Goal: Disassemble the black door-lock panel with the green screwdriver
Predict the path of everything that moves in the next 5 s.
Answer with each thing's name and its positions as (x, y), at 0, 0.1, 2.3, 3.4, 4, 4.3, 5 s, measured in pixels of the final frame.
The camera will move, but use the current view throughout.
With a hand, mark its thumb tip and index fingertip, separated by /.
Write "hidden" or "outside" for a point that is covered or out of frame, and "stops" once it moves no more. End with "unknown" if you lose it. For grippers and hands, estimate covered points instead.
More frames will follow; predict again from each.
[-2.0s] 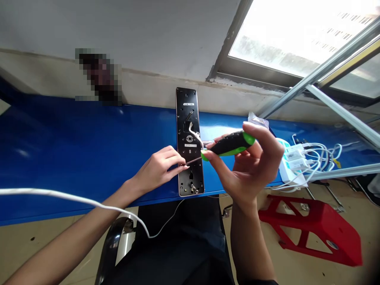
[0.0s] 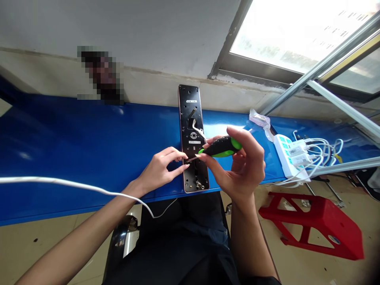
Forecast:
green and black screwdriver: (215, 148) (214, 145) (223, 159) (216, 148) (213, 144) (216, 145) (264, 134)
left hand: (187, 166)/(187, 161) (187, 166)/(187, 159) (189, 168)/(189, 151) (188, 167)/(190, 150) (188, 167)/(191, 150) (187, 166)/(190, 151) (222, 154)/(221, 151)
right hand: (202, 159)/(234, 129) (211, 158)/(235, 124) (220, 163)/(226, 134) (221, 154)/(230, 129) (221, 150)/(224, 122) (205, 154)/(224, 125) (255, 139)/(277, 121)

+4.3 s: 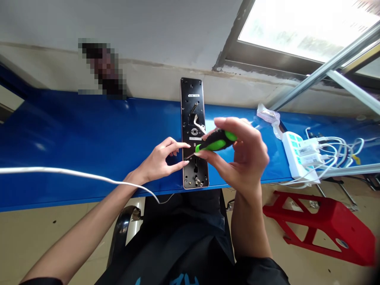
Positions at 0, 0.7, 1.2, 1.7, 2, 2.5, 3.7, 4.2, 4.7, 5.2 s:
green and black screwdriver: (211, 143) (269, 132) (270, 132) (297, 122) (310, 113) (254, 105) (243, 117) (241, 114) (240, 109) (237, 111)
left hand: (187, 163)/(190, 147) (224, 151)/(223, 148) (220, 153)/(223, 150) (229, 144)/(222, 147) (225, 144)/(222, 144) (200, 150)/(203, 139) (193, 148)/(201, 140) (187, 140)/(196, 135) (182, 132)/(193, 135) (186, 133)/(195, 127)
right hand: (202, 152)/(219, 122) (260, 137)/(285, 118) (261, 136)/(285, 117) (276, 129)/(328, 102) (285, 120)/(356, 90) (233, 119)/(289, 71) (251, 123)/(260, 93) (256, 118)/(258, 89) (247, 116)/(255, 80) (249, 113)/(253, 85)

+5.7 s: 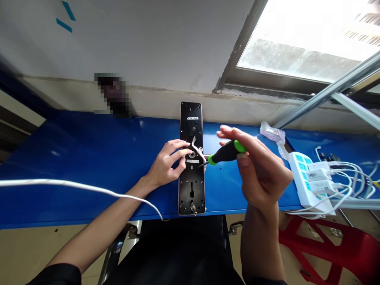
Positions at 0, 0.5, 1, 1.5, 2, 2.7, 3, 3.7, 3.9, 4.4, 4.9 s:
green and black screwdriver: (221, 154) (227, 160) (227, 160) (229, 156) (229, 156) (253, 156) (255, 151) (223, 125) (214, 125) (213, 124) (217, 123)
left hand: (183, 158)/(193, 154) (186, 160)/(195, 157) (186, 160)/(195, 158) (186, 161)/(195, 158) (188, 161)/(196, 159) (213, 164)/(215, 164) (212, 163)/(220, 159) (182, 155)/(188, 151) (185, 157)/(189, 151) (186, 156)/(186, 155) (188, 160)/(183, 159)
right hand: (235, 156)/(237, 135) (228, 165)/(239, 145) (236, 163)/(238, 140) (242, 159)/(242, 137) (226, 162)/(239, 136) (245, 155)/(254, 142) (246, 150)/(259, 136) (213, 127)/(240, 97) (204, 126)/(225, 96) (205, 124)/(224, 95) (208, 125)/(233, 94)

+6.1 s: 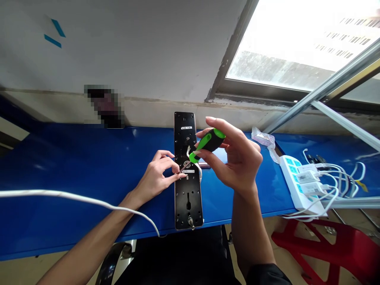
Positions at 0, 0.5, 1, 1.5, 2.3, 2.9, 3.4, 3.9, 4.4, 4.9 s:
green and black screwdriver: (203, 147) (199, 147) (201, 148) (196, 148) (196, 152) (198, 141) (213, 119) (205, 124) (196, 121) (195, 125)
left hand: (185, 174)/(176, 175) (183, 174)/(176, 175) (184, 173)/(177, 171) (184, 174)/(182, 164) (182, 169)/(181, 155) (188, 171)/(183, 150) (189, 164)/(186, 148) stops
right hand: (199, 152)/(211, 121) (194, 153)/(201, 124) (196, 153)/(208, 124) (194, 153)/(202, 127) (210, 149)/(204, 128) (201, 149)/(193, 123) (210, 129)/(200, 108) (200, 139)/(197, 119) (202, 132)/(190, 112) (200, 136)/(195, 115)

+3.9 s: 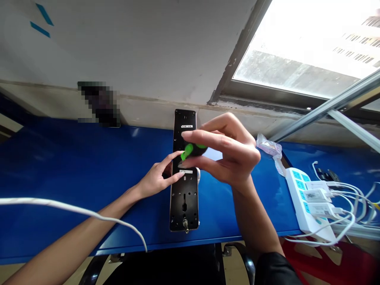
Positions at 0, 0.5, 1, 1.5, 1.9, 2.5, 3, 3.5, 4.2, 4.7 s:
green and black screwdriver: hidden hidden hidden hidden hidden hidden (181, 156) (245, 158) (206, 177) (208, 183)
left hand: (182, 174)/(182, 155) (182, 174)/(182, 154) (182, 175)/(183, 154) (182, 175)/(183, 154) (182, 174)/(183, 157) (182, 174)/(182, 160) (182, 175)/(183, 159) (181, 172)/(181, 151) (186, 177)/(193, 164) (190, 181)/(199, 168)
right hand: (191, 157)/(186, 134) (193, 148)/(178, 123) (192, 152)/(184, 129) (192, 152)/(183, 132) (188, 155)/(177, 134) (191, 155)/(177, 134) (177, 160)/(179, 137) (232, 151)/(249, 149) (202, 173)/(205, 171) (202, 160)/(207, 161)

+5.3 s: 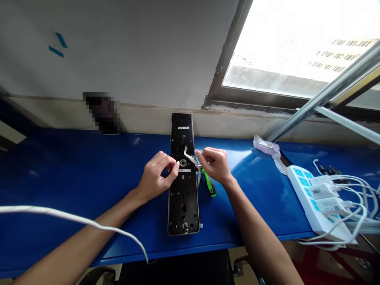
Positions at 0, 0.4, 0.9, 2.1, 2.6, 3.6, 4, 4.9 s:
left hand: (177, 165)/(174, 171) (172, 161)/(169, 169) (173, 162)/(173, 170) (173, 163)/(173, 169) (172, 162)/(174, 157) (173, 162)/(176, 159) stops
right hand: (198, 153)/(212, 165) (204, 153)/(194, 144) (210, 156)/(202, 157) (200, 155)/(201, 158) (195, 159)/(196, 166) (198, 156)/(202, 166) (201, 156)/(204, 165) (200, 167)/(211, 170)

